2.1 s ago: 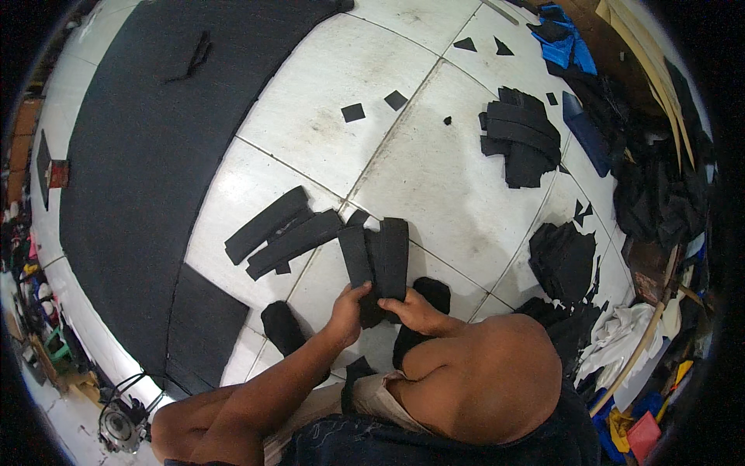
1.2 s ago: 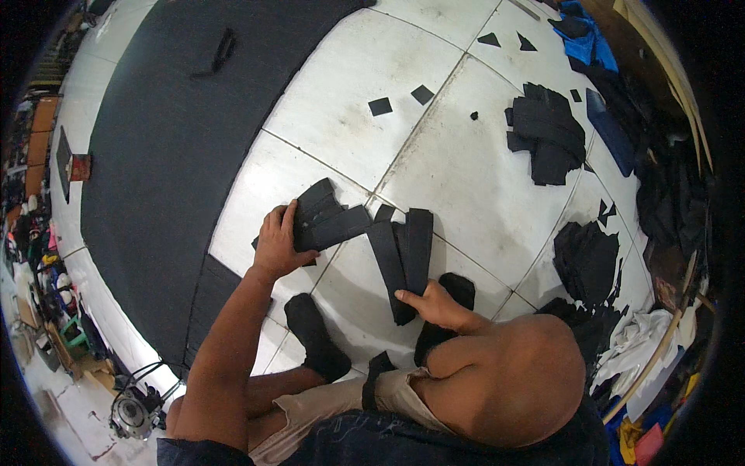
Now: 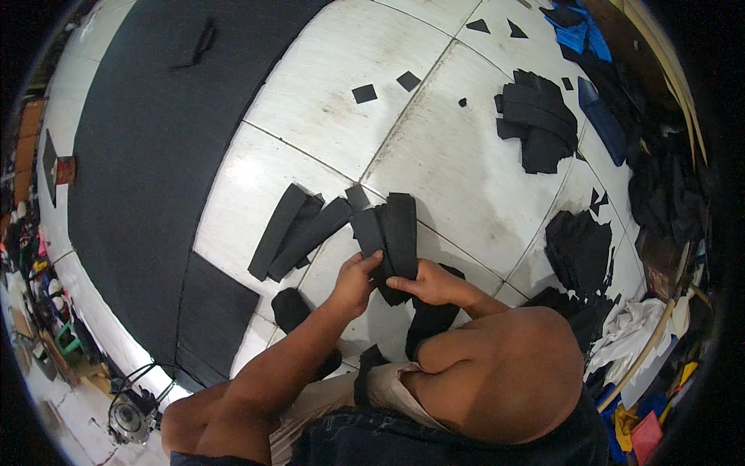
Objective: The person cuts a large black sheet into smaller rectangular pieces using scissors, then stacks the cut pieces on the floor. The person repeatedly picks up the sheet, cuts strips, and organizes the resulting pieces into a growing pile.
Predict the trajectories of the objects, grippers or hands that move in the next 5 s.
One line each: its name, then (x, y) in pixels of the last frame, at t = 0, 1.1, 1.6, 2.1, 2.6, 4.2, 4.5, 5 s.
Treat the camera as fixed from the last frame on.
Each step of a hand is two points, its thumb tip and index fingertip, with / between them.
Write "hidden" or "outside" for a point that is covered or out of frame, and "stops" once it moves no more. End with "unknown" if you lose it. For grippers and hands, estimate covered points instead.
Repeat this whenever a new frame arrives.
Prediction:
stack of black fabric strips: (402, 236) (402, 231) (398, 223) (401, 225) (412, 230) hidden hidden (426, 240)
stack of black fabric strips: (374, 250) (368, 265) (374, 271) (375, 277) stops
left hand: (376, 250)/(383, 250) (373, 261)/(373, 259) (369, 259)/(362, 260) (309, 234)/(299, 221) (272, 201)/(270, 190) (448, 263)/(447, 249) (434, 198)/(446, 187) (387, 247)/(377, 219)
right hand: (390, 281)/(389, 280) (419, 275)/(423, 265) (427, 264)/(429, 244) (429, 262)/(436, 245) (438, 249)/(445, 222) outside outside (407, 461)/(413, 461)

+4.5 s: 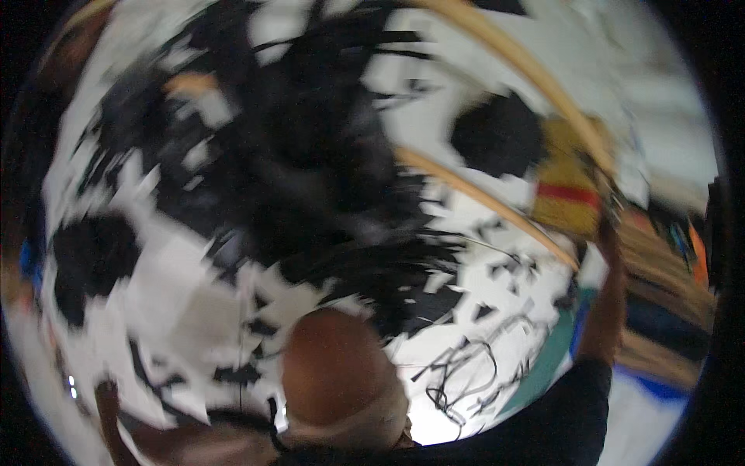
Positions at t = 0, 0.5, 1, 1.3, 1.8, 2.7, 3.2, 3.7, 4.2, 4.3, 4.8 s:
large black tailor scissors: hidden hidden (566, 188) (131, 278) (144, 295) (135, 318) (135, 318) (135, 318) (143, 301) (142, 299) (140, 320)
left hand: (114, 384)/(110, 376) (139, 395)/(137, 396) (158, 388)/(148, 380) (154, 372)/(136, 357) (155, 359)/(140, 349) (157, 370)/(142, 355) (155, 374)/(153, 363) (153, 364)/(149, 358) (159, 389)/(152, 384) (163, 388)/(153, 384) (162, 379)/(150, 376)
right hand: (595, 223)/(599, 208) (494, 229)/(499, 213) (542, 190)/(540, 159) (136, 286)/(123, 246) (165, 305)/(157, 292) (154, 357)/(144, 350) (162, 365)/(155, 350) (165, 352)/(155, 334) (171, 317)/(163, 292) (168, 315)/(162, 291) (164, 331)/(162, 319)

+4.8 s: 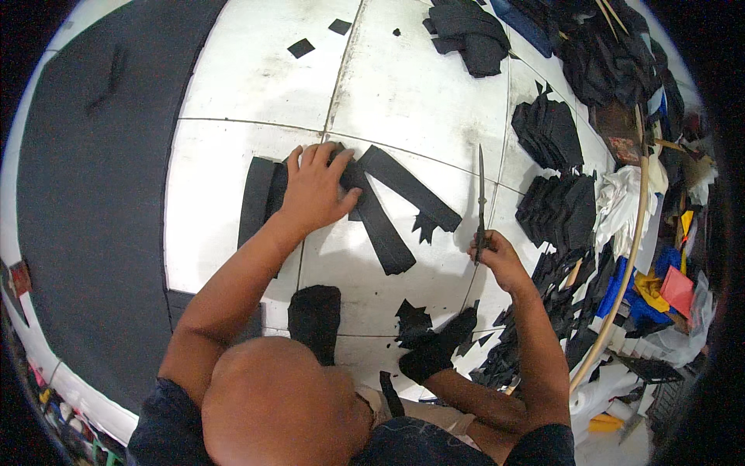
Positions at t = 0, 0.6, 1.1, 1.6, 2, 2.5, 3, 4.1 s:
large black tailor scissors: (481, 210) (418, 233) (409, 224) (414, 215) (381, 245) (367, 262) (347, 255) (346, 241)
left hand: (353, 189)/(347, 155) (348, 188)/(344, 164) (345, 190)/(342, 167) (343, 190)/(344, 163) (313, 162)/(318, 140) (331, 133)/(333, 121) (329, 160)/(345, 147) (318, 181)/(318, 159)
right hand: (473, 250)/(475, 241) (426, 256)/(436, 273) (405, 247)/(426, 260) (408, 237)/(429, 253) (386, 275)/(398, 287) (365, 287)/(369, 305) (344, 275)/(343, 297) (349, 258)/(340, 285)

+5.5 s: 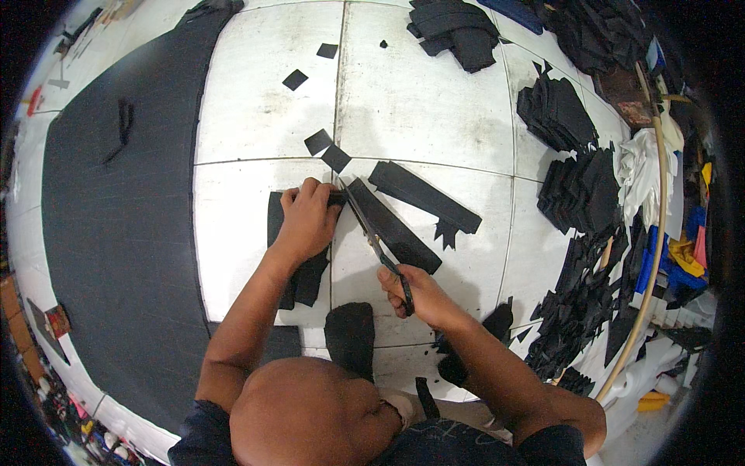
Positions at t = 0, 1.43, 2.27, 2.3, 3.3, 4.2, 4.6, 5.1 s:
stack of black fabric strips: (426, 196) (435, 202) (428, 198) (431, 198) (469, 117) (494, 117) (527, 58) (480, 28)
stack of black fabric strips: (393, 228) (393, 228) (393, 228) (393, 228) (378, 229) (409, 197) (455, 82) (458, 18)
large black tailor scissors: (376, 246) (501, 194) stops
left hand: (333, 208)/(331, 190) (398, 202)/(415, 174) (399, 197)/(407, 183) (399, 198)/(407, 182) (396, 239)/(358, 252) (412, 187)/(405, 185) (442, 51)/(446, 61) (457, 13)/(462, 19)
right hand: (378, 269)/(392, 293) (480, 220)/(492, 194) (440, 219)/(448, 207) (442, 220)/(450, 209) (453, 92)/(443, 112) (489, 87)/(473, 104) (528, 27)/(511, 37) (472, 13)/(464, 24)

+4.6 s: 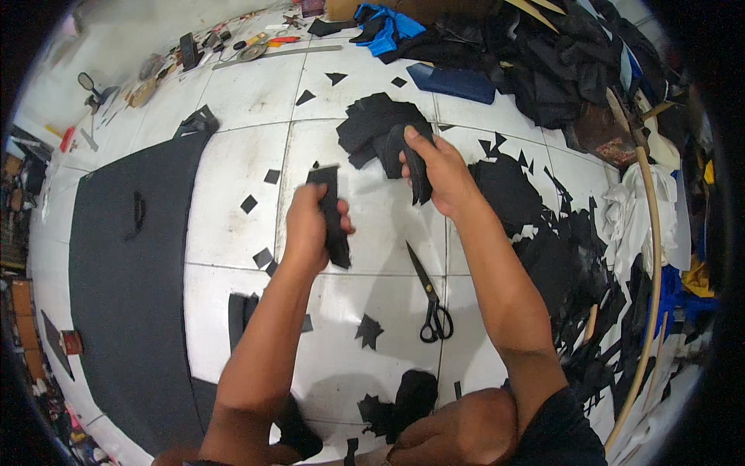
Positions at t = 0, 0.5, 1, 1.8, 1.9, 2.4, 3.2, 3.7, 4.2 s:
stack of black fabric strips: (413, 163) (405, 125) (392, 117) (394, 126) stops
stack of black fabric strips: (329, 216) (378, 121) (373, 116) (378, 135) stops
left hand: (320, 186)/(333, 191) (379, 115)/(388, 120) (375, 125)/(357, 125) (216, 314)/(208, 304) (226, 335)/(216, 324) (255, 341)/(237, 326) (257, 335)/(257, 326) stops
right hand: (406, 128)/(401, 142) (391, 112)/(393, 123) (398, 123)/(407, 125) (346, 251)/(351, 236) (332, 311)/(336, 295) (265, 341)/(279, 327) (270, 328)/(285, 320) (281, 327)/(280, 323) (267, 334)/(277, 325)

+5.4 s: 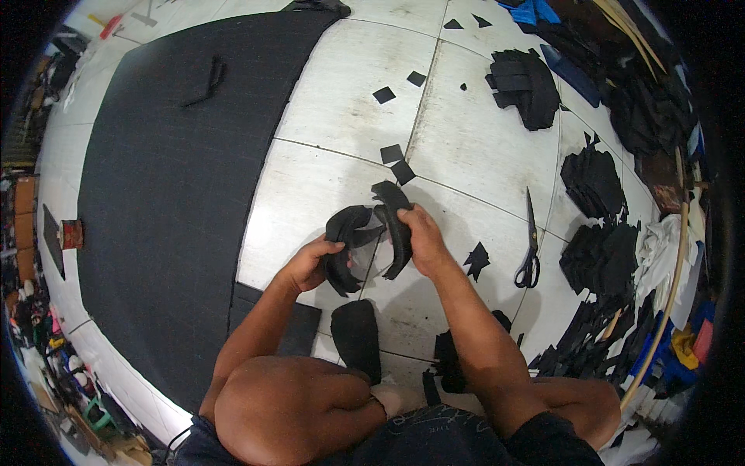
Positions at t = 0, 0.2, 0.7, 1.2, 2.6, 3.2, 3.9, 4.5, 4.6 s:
stack of black fabric strips: (398, 230) (414, 214) (429, 209) (382, 234) (472, 206) (423, 191) (354, 198) (353, 209) (310, 207)
stack of black fabric strips: (339, 246) (347, 242) (351, 230) (344, 227) (308, 236) (322, 204) (312, 202) (312, 202) hidden
left hand: (342, 241)/(351, 236) (348, 242)/(356, 241) (365, 236)/(362, 223) (355, 232)/(355, 223) (308, 234)/(312, 231) (328, 193)/(311, 186) (352, 213)/(364, 196) (339, 210)/(345, 187) (301, 198)/(310, 175)
right hand: (401, 210)/(395, 213) (417, 190)/(406, 197) (433, 192)/(416, 199) (389, 230)/(376, 222) (485, 184)/(471, 189) (422, 216)/(427, 205) (373, 243)/(385, 220) (444, 169)/(433, 158) (500, 133)/(493, 117)

